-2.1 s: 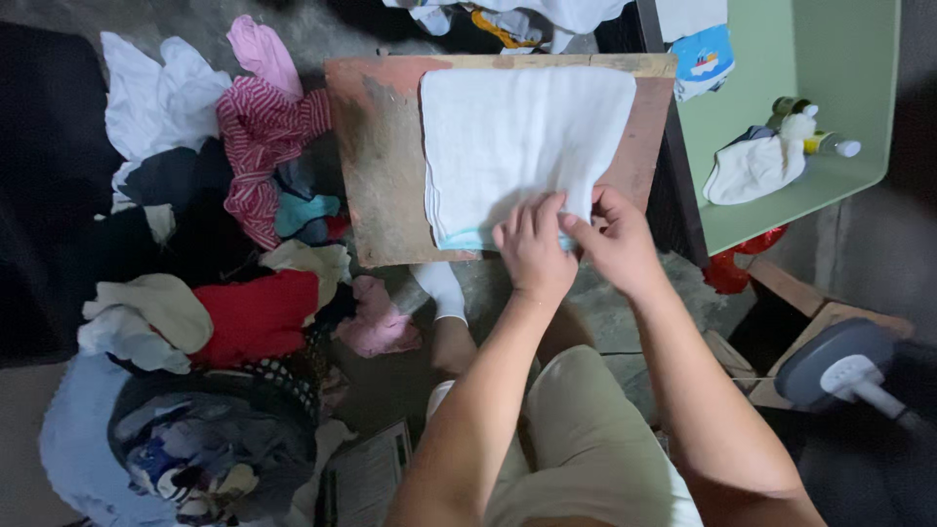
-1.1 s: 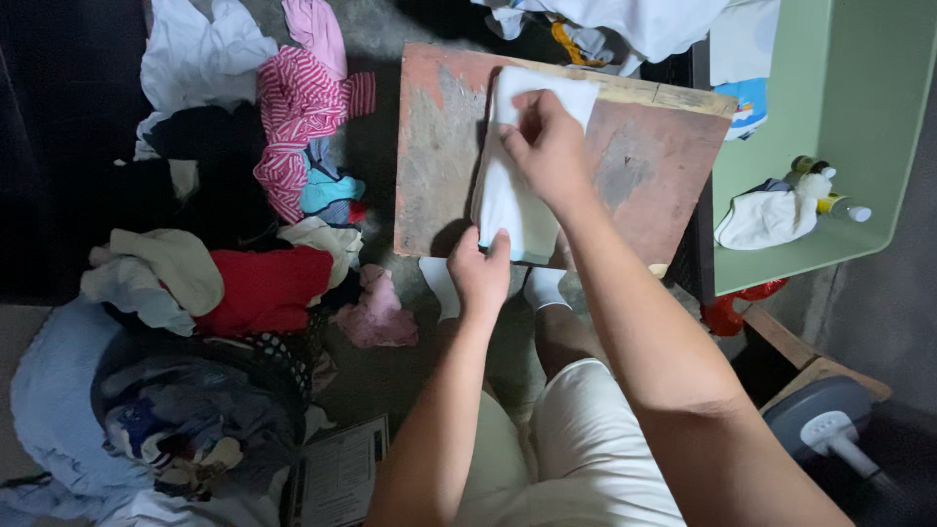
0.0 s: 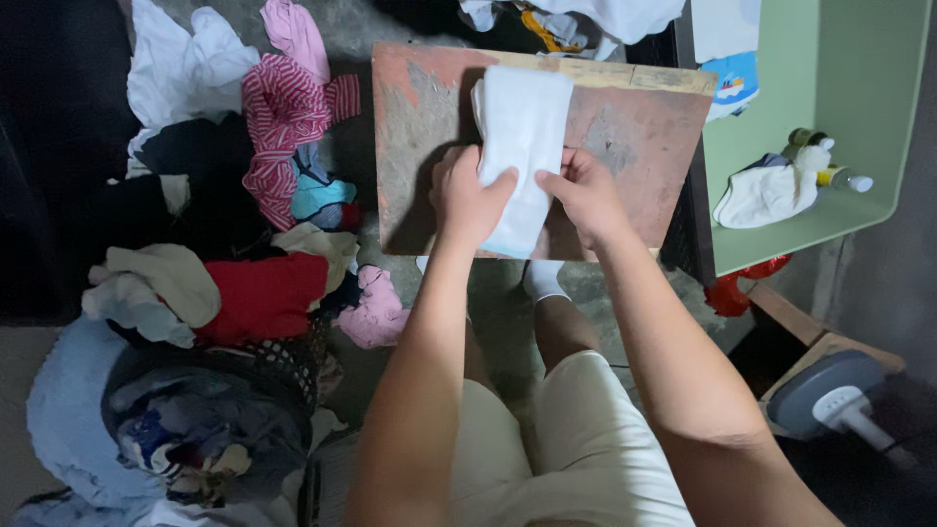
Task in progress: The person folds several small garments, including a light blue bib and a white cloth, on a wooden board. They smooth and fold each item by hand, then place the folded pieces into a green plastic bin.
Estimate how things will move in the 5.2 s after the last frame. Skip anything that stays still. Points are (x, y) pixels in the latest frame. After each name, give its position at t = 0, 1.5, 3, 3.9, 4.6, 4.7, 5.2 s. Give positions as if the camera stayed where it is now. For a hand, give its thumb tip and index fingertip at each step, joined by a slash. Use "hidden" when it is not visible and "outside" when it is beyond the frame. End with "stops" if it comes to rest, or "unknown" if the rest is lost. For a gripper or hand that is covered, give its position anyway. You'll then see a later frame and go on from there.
white cloth with light blue trim: (521, 158) (687, 361) (915, 392) (829, 219) (713, 203) (711, 203) (730, 207)
left hand: (512, 174)/(490, 156) (648, 381)/(665, 335) (829, 396)/(832, 371) (813, 220)/(832, 191) (804, 201)/(812, 162) stops
right hand: (539, 174)/(541, 160) outside/(736, 492) outside (848, 224)/(850, 212) (741, 203)/(740, 192) (738, 200)/(739, 188) (755, 207)/(753, 190)

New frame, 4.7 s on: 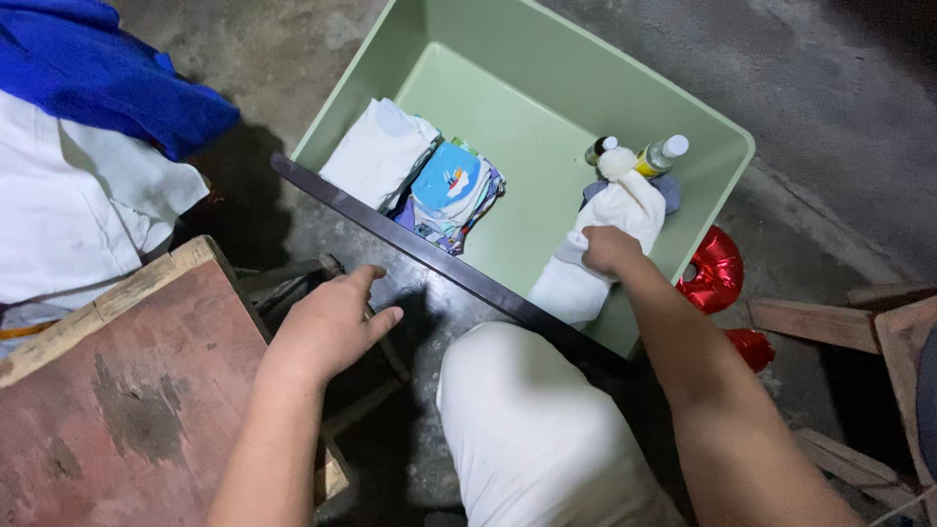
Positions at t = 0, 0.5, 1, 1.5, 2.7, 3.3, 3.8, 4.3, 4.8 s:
white cloth with light blue trim: (572, 283) (576, 278) (604, 260) (536, 226) (511, 231) (503, 250) (502, 244) (498, 258) (506, 243)
green plastic bin: (523, 168) (523, 168) (529, 150) (469, 123) (445, 130) stops
crumpled cream-white garment: (627, 202) (627, 202) (627, 202) (627, 202) (627, 202) (627, 202) (535, 144) (529, 150) (529, 150)
left hand: (397, 315)/(378, 272) (393, 311)/(372, 269) (397, 315)/(376, 272) (401, 319)/(381, 278) (392, 322)/(372, 284) (390, 321)/(370, 284) (389, 325)/(368, 290) (390, 328)/(366, 295) (392, 333)/(368, 303)
right hand: (592, 257)/(588, 243) (596, 256)/(584, 240) (640, 263)/(644, 255) (576, 222)/(578, 212) (527, 203)/(525, 183) (522, 225)/(522, 222) (533, 193)/(534, 187) (511, 238)/(496, 227) (518, 271)/(506, 271)

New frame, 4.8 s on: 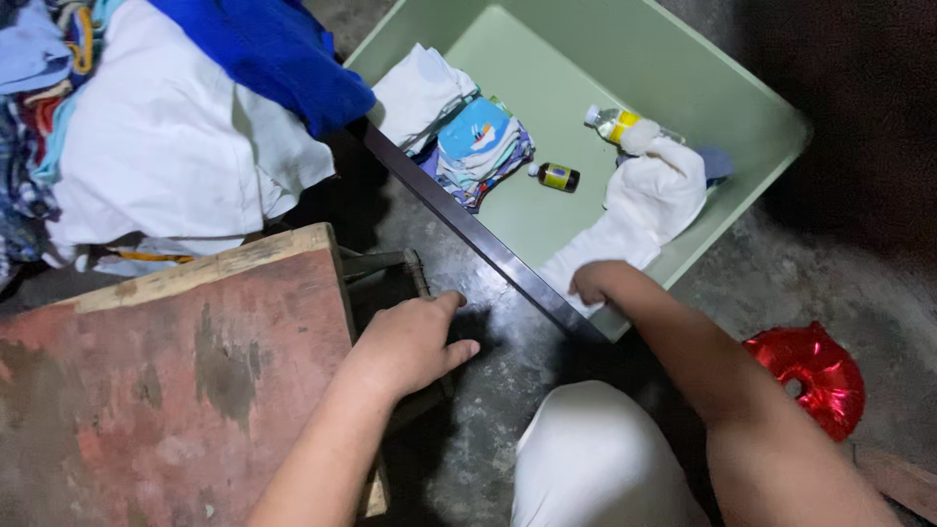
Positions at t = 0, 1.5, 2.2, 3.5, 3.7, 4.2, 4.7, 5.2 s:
small dark bottle with white cap: (555, 177) (572, 182) (726, 254) hidden hidden hidden (715, 269) (715, 269)
clear bottle with yellow label: (616, 124) (616, 124) (616, 124) (616, 124) (616, 124) (591, 142) (610, 98) (779, 230)
left hand: (471, 350)/(452, 308) (479, 335)/(460, 290) (490, 338)/(465, 280) (471, 291)/(466, 241) (468, 294)/(460, 245) (478, 289)/(470, 238) (473, 298)/(461, 249) (457, 298)/(443, 254)
right hand: (595, 297)/(580, 291) (561, 200)/(580, 172) (683, 255)/(714, 244) (632, 145)/(656, 119) (623, 156)/(662, 109) (614, 156)/(624, 128) (590, 124)/(635, 88) (735, 233)/(788, 226)

